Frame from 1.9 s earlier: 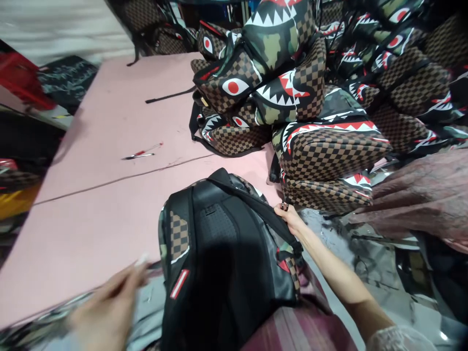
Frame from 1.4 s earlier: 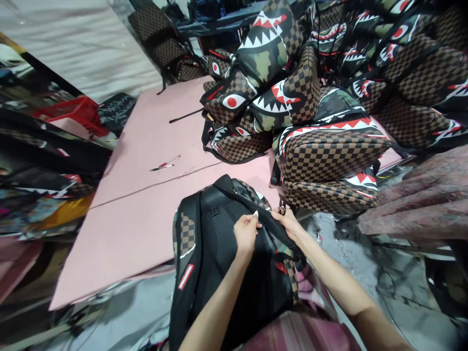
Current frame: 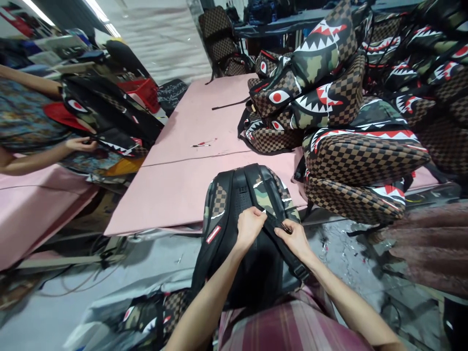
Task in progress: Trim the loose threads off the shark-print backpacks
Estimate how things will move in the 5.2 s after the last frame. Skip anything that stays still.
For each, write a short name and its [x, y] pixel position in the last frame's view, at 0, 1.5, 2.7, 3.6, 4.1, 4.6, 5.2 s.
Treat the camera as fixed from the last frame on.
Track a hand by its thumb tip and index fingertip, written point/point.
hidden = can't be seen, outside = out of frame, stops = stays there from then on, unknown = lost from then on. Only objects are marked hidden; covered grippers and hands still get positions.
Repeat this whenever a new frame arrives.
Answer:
checkered shark-print backpack: [247, 239] [256, 237] [236, 215] [232, 243] [234, 245] [243, 239] [252, 235]
small black thread snips: [287, 229] [300, 207] [230, 154] [229, 185] [232, 187] [251, 200] [264, 174]
left hand: [263, 215]/[263, 219] [197, 217]/[191, 210] [197, 178]/[201, 179] [182, 234]/[199, 229] [187, 233]/[199, 230] [179, 236]/[179, 227] [250, 200]/[253, 199]
right hand: [276, 229]/[284, 234] [295, 208]/[300, 206] [221, 157]/[227, 162] [218, 185]/[225, 189] [225, 184]/[228, 188] [241, 196]/[241, 201] [261, 176]/[263, 178]

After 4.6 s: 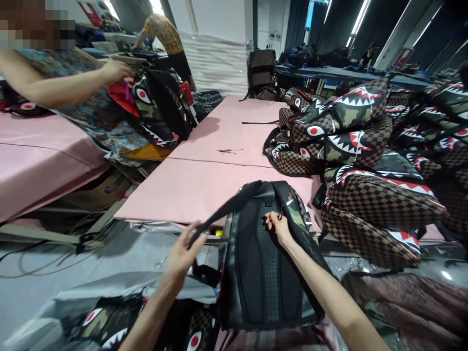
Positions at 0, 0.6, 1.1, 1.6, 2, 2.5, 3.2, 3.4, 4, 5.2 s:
checkered shark-print backpack: [268, 255] [272, 254] [273, 248] [275, 250] [275, 250] [276, 250] [272, 248] [272, 247] [273, 244] [277, 256]
small black thread snips: [279, 217] [289, 194] [286, 221] [292, 235] [294, 230] [296, 197] [282, 196] [282, 199] [277, 203] [291, 267]
left hand: [213, 238]/[209, 228] [276, 217]/[277, 216] [268, 195]/[262, 192] [279, 205]/[277, 204] [281, 214]/[280, 210] [276, 207]/[277, 209] [268, 209]/[270, 202] [270, 203]/[272, 198] [266, 220]/[270, 215] [261, 250]/[264, 249]
right hand: [271, 211]/[267, 215] [286, 196]/[288, 198] [286, 214]/[289, 219] [287, 225]/[293, 228] [291, 222]/[292, 225] [295, 201]/[289, 200] [280, 205]/[278, 203] [282, 203]/[280, 203] [280, 204]/[279, 202] [297, 250]/[288, 250]

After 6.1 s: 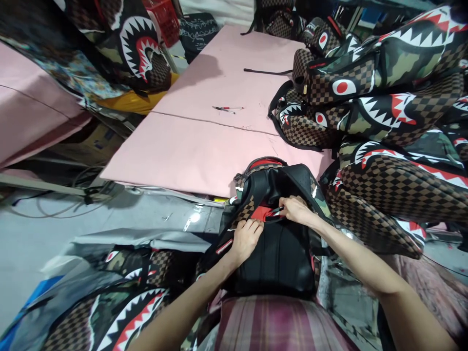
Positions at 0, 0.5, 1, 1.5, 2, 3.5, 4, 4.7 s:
checkered shark-print backpack: [272, 232] [270, 230] [269, 231] [270, 233] [273, 234] [273, 222] [273, 225] [292, 241]
small black thread snips: [276, 213] [276, 213] [282, 198] [289, 197] [289, 209] [331, 251] [328, 297] [316, 314]
left hand: [257, 228]/[262, 224] [258, 228]/[262, 224] [258, 228]/[263, 223] [281, 211]/[279, 211] [269, 207]/[269, 211] [269, 234]/[274, 221] [252, 281]/[256, 260] [289, 276]/[285, 257]
right hand: [281, 214]/[280, 210] [281, 215]/[279, 211] [277, 199]/[278, 200] [284, 194]/[286, 195] [285, 210]/[287, 211] [328, 254]/[325, 247] [316, 296]/[316, 286] [311, 302]/[309, 283]

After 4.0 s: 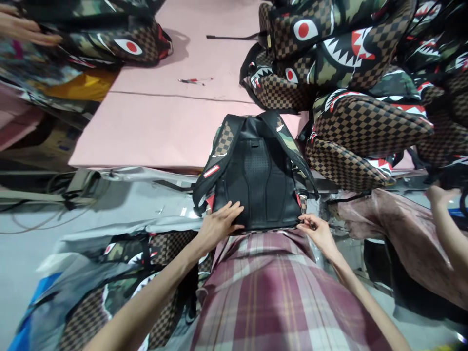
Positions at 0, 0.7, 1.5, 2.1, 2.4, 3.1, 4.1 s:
checkered shark-print backpack: [255, 175] [271, 180] [271, 186] [269, 187] [268, 184] [266, 182] [269, 175]
small black thread snips: [310, 224] [297, 232] [256, 249] [335, 225] [332, 215] [335, 199] [340, 194]
left hand: [242, 224]/[244, 208] [270, 206]/[268, 198] [252, 238]/[255, 223] [243, 238]/[249, 221] [242, 193]/[240, 190] [245, 192]/[247, 186] [317, 180]/[314, 188]
right hand: [300, 224]/[300, 220] [292, 224]/[290, 211] [255, 244]/[258, 243] [332, 224]/[327, 223] [322, 212]/[324, 209] [331, 198]/[333, 192] [337, 196]/[338, 192]

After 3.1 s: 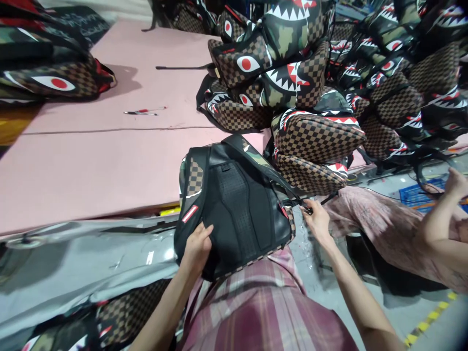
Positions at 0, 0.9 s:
left hand: [212, 223]/[214, 215] [282, 195]/[281, 203]

